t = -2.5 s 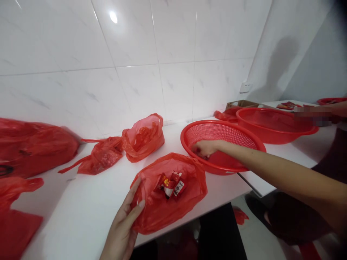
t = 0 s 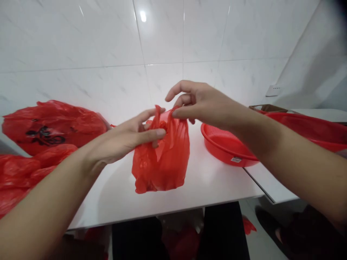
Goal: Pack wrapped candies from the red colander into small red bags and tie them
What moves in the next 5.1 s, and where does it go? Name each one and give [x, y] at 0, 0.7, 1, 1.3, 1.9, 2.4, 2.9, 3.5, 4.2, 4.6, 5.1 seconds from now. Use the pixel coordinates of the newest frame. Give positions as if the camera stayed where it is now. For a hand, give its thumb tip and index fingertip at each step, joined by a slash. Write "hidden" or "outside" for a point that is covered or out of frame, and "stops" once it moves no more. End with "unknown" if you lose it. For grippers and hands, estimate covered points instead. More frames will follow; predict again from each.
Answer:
small red plastic bag: [162, 155] [159, 172] [167, 165] [165, 180] [166, 166] [167, 163] [167, 165] [162, 166] [139, 170] [123, 152] [126, 148]
left hand: [166, 130]/[168, 114] [167, 145]/[165, 155] [155, 148]/[162, 148] [160, 150]/[164, 152] [154, 147]/[156, 154] [151, 158]/[153, 154] [152, 157]/[152, 158] [139, 162]/[138, 163] [139, 160]/[138, 160] [120, 145]/[121, 145] [131, 129]/[132, 125]
right hand: [175, 115]/[168, 105] [166, 151]/[159, 141] [165, 142]/[156, 138] [168, 146]/[171, 154] [172, 154]/[176, 152] [179, 151]/[179, 150] [177, 153]/[181, 153] [179, 149]/[183, 155] [184, 145]/[185, 147] [180, 149]/[181, 149] [179, 149]/[180, 150]

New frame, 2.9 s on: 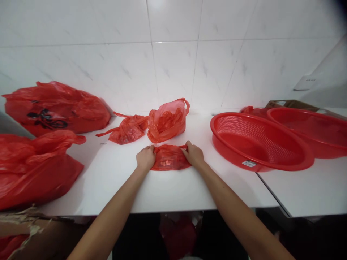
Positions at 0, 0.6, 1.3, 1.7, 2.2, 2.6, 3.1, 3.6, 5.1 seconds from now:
small red plastic bag: [170, 158] [164, 159] [140, 162] [125, 142] [128, 139] [121, 141] stops
small red plastic bag: hidden hidden hidden hidden hidden hidden hidden [175, 121] [199, 110]
open red bag of spare bags: [168, 121] [168, 121] [168, 121] [168, 121] [168, 121] [168, 121] [166, 123] [165, 131] [175, 129]
left hand: [154, 150]/[154, 150] [140, 155]/[140, 155] [139, 154]/[138, 154] [121, 136]/[122, 135] [132, 119]/[134, 114] [184, 161]/[190, 157] [175, 155]/[175, 144] [171, 154]/[171, 138] [175, 146]/[171, 140]
right hand: [182, 148]/[186, 148] [184, 145]/[188, 151] [190, 141]/[191, 143] [185, 145]/[187, 145] [184, 145]/[186, 145] [186, 145]/[185, 145] [168, 119]/[169, 113] [174, 117]/[178, 119] [220, 95]/[217, 103]

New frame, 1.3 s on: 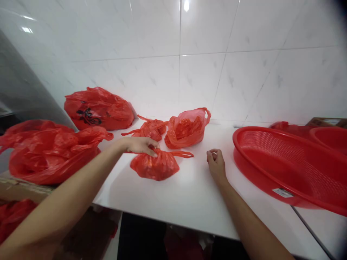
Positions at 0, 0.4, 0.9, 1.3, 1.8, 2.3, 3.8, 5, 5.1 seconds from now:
small red plastic bag: [155, 165] [144, 143] [147, 140] [141, 142] stops
small red plastic bag: hidden hidden hidden hidden hidden [194, 129] [223, 121] [183, 163] [190, 161]
open red bag of spare bags: [187, 129] [187, 129] [187, 129] [187, 129] [185, 130] [183, 138] [193, 137] [195, 124] [195, 124]
left hand: [157, 157]/[156, 157] [142, 137]/[143, 136] [155, 123]/[157, 119] [200, 172]/[208, 169] [190, 165]/[192, 153] [186, 162]/[188, 146] [191, 154]/[188, 148] [189, 158]/[190, 159] [189, 159]/[188, 158]
right hand: [208, 152]/[209, 154] [202, 155]/[204, 155] [202, 155]/[203, 155] [204, 156]/[202, 155] [187, 126]/[188, 120] [193, 125]/[196, 128] [250, 108]/[245, 116] [182, 175]/[184, 152] [196, 167]/[192, 160]

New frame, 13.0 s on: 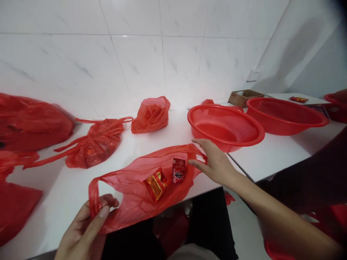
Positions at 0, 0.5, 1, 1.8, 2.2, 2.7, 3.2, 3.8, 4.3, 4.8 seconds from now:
small red plastic bag: [147, 185] [137, 171] [143, 142] [132, 193] [140, 166] [143, 183] [146, 170] [149, 165] [151, 164] [152, 166]
left hand: [108, 206]/[108, 200] [43, 83]/[44, 99] [63, 75]/[74, 95] [131, 120]/[125, 146] [137, 144]/[146, 145] [128, 142]/[131, 151] [101, 169]/[116, 174] [139, 154]/[139, 158] [133, 158]/[135, 164] [139, 164]/[142, 152]
right hand: [195, 158]/[194, 143] [194, 82]/[193, 76] [187, 64]/[179, 69] [138, 132]/[128, 123] [139, 120]/[131, 120] [145, 139]/[150, 150] [169, 141]/[169, 148] [159, 151]/[161, 152] [165, 148]/[168, 150] [164, 152]/[165, 151]

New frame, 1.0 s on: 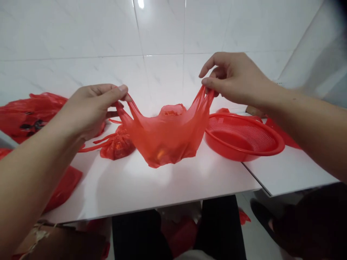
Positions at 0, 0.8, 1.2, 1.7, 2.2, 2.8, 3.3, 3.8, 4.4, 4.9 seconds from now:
small red plastic bag: [168, 137] [159, 174] [164, 156] [163, 171] [163, 165] [165, 163] [166, 162] [167, 164] [165, 163] [163, 159]
left hand: [127, 88]/[128, 100] [162, 120]/[156, 138] [163, 139]/[169, 141] [155, 137]/[155, 145] [130, 158]/[139, 165] [157, 151]/[157, 155] [151, 154]/[152, 160] [156, 160]/[159, 150] [146, 151]/[147, 160] unknown
right hand: [208, 80]/[201, 83] [166, 129]/[160, 122] [168, 120]/[161, 120] [169, 136]/[171, 146] [184, 142]/[184, 149] [174, 151]/[175, 152] [179, 149]/[182, 151] [178, 152]/[179, 152] [182, 146]/[186, 152] [183, 145]/[188, 151]

